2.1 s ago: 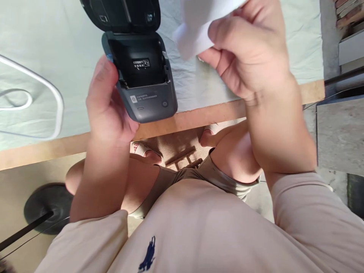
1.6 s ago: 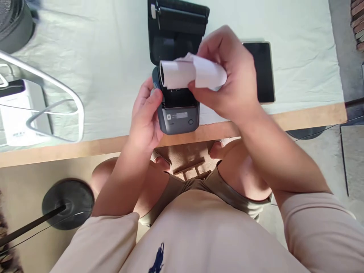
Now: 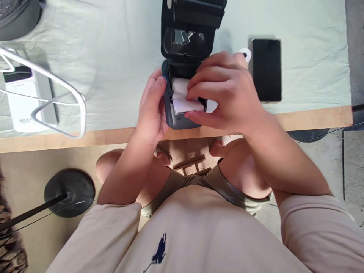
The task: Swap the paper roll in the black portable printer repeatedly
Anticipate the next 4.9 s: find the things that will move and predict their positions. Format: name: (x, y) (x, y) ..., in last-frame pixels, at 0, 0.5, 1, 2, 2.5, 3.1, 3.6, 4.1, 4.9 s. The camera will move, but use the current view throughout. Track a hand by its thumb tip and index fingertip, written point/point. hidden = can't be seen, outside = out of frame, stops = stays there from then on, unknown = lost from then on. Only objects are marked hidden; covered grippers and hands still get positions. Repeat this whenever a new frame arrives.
black portable printer: (183, 87) (186, 89) (186, 95) (187, 89) (187, 88) (185, 90) (186, 91) (186, 90) (187, 93)
thin paper roll with wide black core: (183, 91) (190, 97) (190, 119) (185, 99) (188, 92) (245, 52) (222, 88) stops
thick white paper roll with small core: (243, 58) (243, 58) (243, 58) (243, 58) (243, 58) (243, 58) (243, 58) (240, 55) (201, 71)
left hand: (168, 79)/(172, 72) (188, 108)/(174, 74) (187, 94)/(175, 72) (148, 67)/(175, 61) (172, 80)/(180, 70) (169, 74)/(179, 74) (166, 70)/(177, 76) (169, 73)/(178, 75) (169, 76)/(177, 76)
right hand: (185, 115)/(191, 109) (222, 54)/(228, 7) (188, 101)/(191, 71) (205, 75)/(203, 65) (200, 93)/(189, 86) (234, 70)/(235, 47) (233, 84)/(235, 64) (229, 71)/(245, 34) (197, 91)/(212, 63)

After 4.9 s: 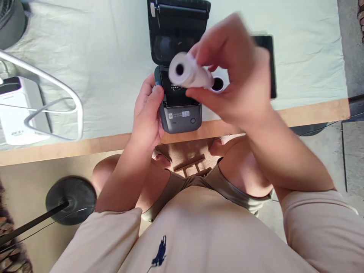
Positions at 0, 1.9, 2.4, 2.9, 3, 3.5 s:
black portable printer: (179, 95) (184, 103) (182, 100) (180, 95) stops
thick white paper roll with small core: (189, 73) hidden (187, 121) (182, 99) stops
right hand: (189, 93)/(201, 63) (180, 111)/(178, 88) (189, 106)/(180, 74) (210, 60)/(202, 57) (202, 70)/(196, 61) (189, 101)/(179, 91)

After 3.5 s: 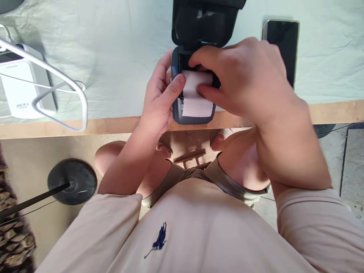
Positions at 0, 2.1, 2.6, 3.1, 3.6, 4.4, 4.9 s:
thin paper roll with wide black core: (231, 74) (231, 74) (227, 74) (265, 34) (215, 45) (192, 76) (198, 92)
thick white paper roll with small core: (197, 86) (255, 39) (260, 33) stops
left hand: (179, 76)/(183, 55) (180, 60)/(185, 50) (177, 56)/(185, 51) (178, 57)/(185, 52) (179, 56)/(187, 53) (183, 70)/(181, 55) (197, 103)/(184, 56)
right hand: (202, 87)/(193, 74) (246, 61)/(257, 26) (221, 86)/(216, 67) (258, 49)/(259, 25) (221, 68)/(222, 20) (198, 87)/(193, 98) unknown

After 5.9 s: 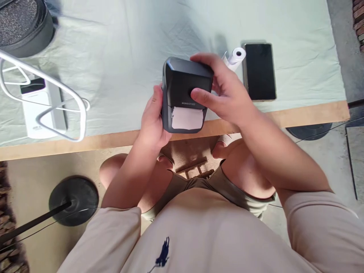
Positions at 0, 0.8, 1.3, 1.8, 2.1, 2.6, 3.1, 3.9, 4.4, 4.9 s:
black portable printer: (187, 94) (185, 91) (193, 93) (188, 92) (182, 89) (177, 85) (181, 87) (184, 87) (185, 90) (184, 87)
thin paper roll with wide black core: (187, 118) (186, 93) (196, 96) (202, 94) (237, 61) (210, 84) stops
thick white paper roll with small core: (234, 60) (234, 60) (234, 60) (234, 60) (234, 60) (234, 60) (227, 58) (262, 8) (197, 66) (183, 80)
left hand: (157, 79)/(181, 82) (167, 84)/(181, 89) (186, 92)/(188, 86) (184, 92)/(188, 87) (165, 81)/(180, 83) (159, 79)/(174, 80) (157, 79)/(177, 80) (167, 84)/(178, 83) (175, 85)/(183, 82) (167, 84)/(177, 88)
right hand: (188, 95)/(184, 64) (222, 54)/(233, 45) (197, 101)/(195, 86) (205, 104)/(202, 86) (231, 66)/(237, 51) (216, 88)/(218, 70) (222, 76)/(219, 43) (249, 35)/outside (203, 80)/(191, 65) (184, 102)/(183, 108)

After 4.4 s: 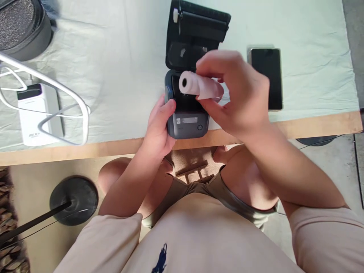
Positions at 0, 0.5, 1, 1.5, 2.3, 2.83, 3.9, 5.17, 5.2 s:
black portable printer: (187, 100) (185, 97) (186, 100) (183, 105) (189, 108) (191, 99) stops
thin paper roll with wide black core: (215, 94) (215, 94) (215, 94) (215, 94) (215, 94) (215, 94) (215, 94) (264, 52) (249, 64)
thick white paper roll with small core: (200, 86) (184, 100) (187, 114) (184, 131) (187, 130) (194, 99) (256, 52) (243, 62) (243, 62)
left hand: (176, 95)/(185, 91) (167, 93)/(178, 97) (184, 110)/(184, 95) (174, 101)/(182, 98) (164, 92)/(181, 96) (170, 91)/(188, 98) (167, 87)/(183, 90) (169, 90)/(185, 97) (169, 90)/(185, 97)
right hand: (206, 92)/(193, 77) (185, 116)/(183, 122) (232, 58)/(223, 12) (195, 112)/(182, 91) (197, 121)/(189, 90) (229, 67)/(234, 79) (235, 70)/(235, 50) (241, 75)/(253, 58) (234, 83)/(245, 66)

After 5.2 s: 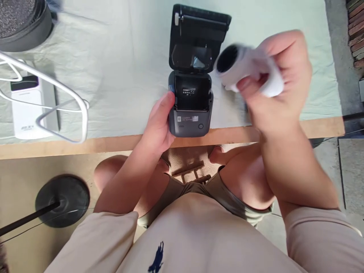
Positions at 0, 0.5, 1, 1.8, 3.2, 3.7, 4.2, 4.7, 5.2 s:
black portable printer: (191, 98) (190, 97) (194, 99) (191, 105) (192, 104) (182, 99) (182, 97) (187, 101) (187, 101)
thin paper roll with wide black core: (246, 67) (192, 96) (194, 108) (190, 126) (200, 99) (216, 87) (207, 98) stops
thick white paper roll with small core: (239, 67) (239, 67) (239, 67) (239, 67) (239, 67) (239, 67) (234, 70) (219, 70) (188, 101)
left hand: (171, 89)/(186, 97) (175, 90)/(184, 94) (193, 118)/(188, 98) (164, 86)/(184, 96) (179, 98)/(187, 97) (162, 90)/(179, 95) (162, 90)/(178, 95) (171, 93)/(183, 98) (171, 89)/(180, 100)
right hand: (232, 84)/(242, 70) (199, 102)/(195, 105) unknown

